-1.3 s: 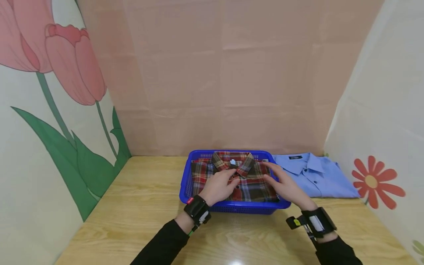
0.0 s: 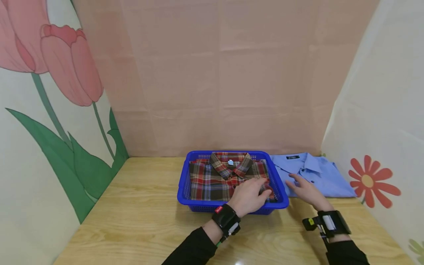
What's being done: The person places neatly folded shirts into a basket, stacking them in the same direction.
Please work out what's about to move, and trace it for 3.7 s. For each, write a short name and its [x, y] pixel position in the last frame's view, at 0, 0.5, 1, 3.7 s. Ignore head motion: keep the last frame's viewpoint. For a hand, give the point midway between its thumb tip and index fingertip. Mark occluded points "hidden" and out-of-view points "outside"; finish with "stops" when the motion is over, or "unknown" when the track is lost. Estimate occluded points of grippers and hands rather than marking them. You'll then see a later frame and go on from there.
left hand: [281, 185] [293, 192] [303, 201] [308, 205]
right hand: [298, 178] [320, 181] [343, 191] unknown

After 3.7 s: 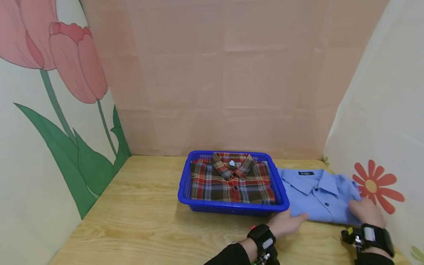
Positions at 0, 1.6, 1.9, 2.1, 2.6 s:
light blue folded shirt: hidden [331, 202] [331, 196] [328, 190] hidden
left hand: [309, 208] [327, 212] [330, 207] [329, 199] unknown

